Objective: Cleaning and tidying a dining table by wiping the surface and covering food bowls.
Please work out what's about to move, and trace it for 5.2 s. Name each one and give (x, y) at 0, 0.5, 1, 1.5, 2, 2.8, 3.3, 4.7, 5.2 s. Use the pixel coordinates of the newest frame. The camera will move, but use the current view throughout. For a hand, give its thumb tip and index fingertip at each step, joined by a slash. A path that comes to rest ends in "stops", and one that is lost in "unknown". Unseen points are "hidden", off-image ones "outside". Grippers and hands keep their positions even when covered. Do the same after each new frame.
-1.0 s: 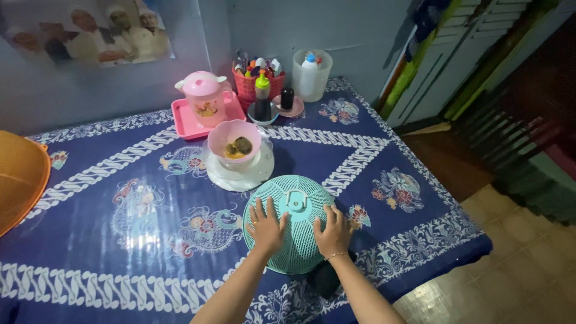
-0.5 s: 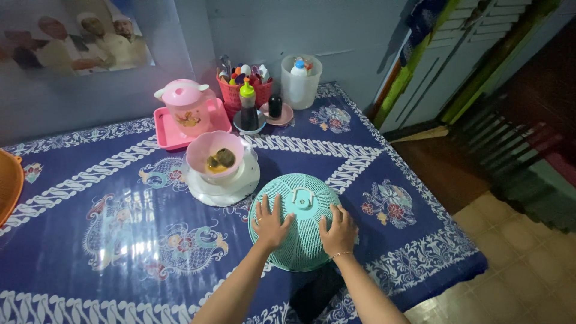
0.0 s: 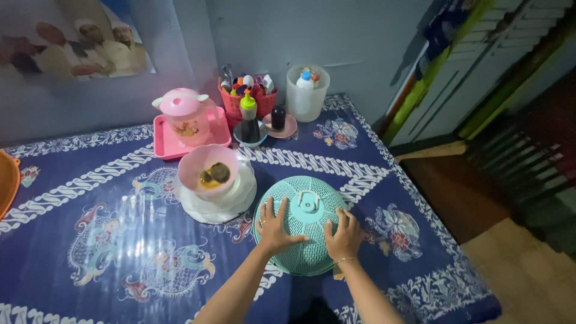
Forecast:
teal mesh food cover: (303, 223) (311, 192) (319, 166) (321, 151) (321, 142) (321, 140) (321, 141) (288, 194) (288, 194)
left hand: (307, 244)/(284, 199) (312, 217)/(290, 178) (319, 195)/(297, 159) (322, 180)/(301, 147) (323, 170)/(302, 139) (324, 165)/(302, 134) (317, 173)/(301, 149) (190, 290)/(181, 266) outside/(76, 315)
right hand: (329, 221)/(339, 207) (331, 196)/(339, 185) (337, 175)/(345, 165) (339, 163)/(346, 153) (340, 155)/(347, 147) (340, 150)/(348, 142) (337, 157)/(344, 145) (195, 295)/(191, 265) outside/(81, 317)

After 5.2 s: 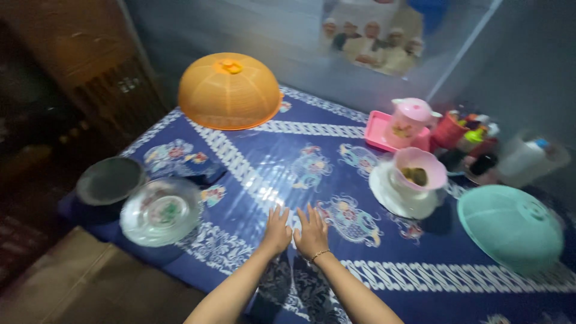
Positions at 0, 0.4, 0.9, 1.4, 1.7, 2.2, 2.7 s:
folded blue batik cloth: (200, 170) (200, 170) (200, 170) (200, 170) (200, 170) (200, 159) (233, 164)
left hand: (288, 228)/(287, 207) (234, 218)/(230, 202) (207, 207)/(203, 192) (213, 199)/(209, 182) (207, 198)/(202, 181) (204, 192)/(196, 178) (233, 192)/(227, 171)
right hand: (296, 230)/(299, 209) (249, 222)/(249, 199) (228, 209)/(228, 191) (219, 193)/(215, 181) (216, 191)/(210, 180) (215, 187)/(212, 179) (247, 195)/(244, 183)

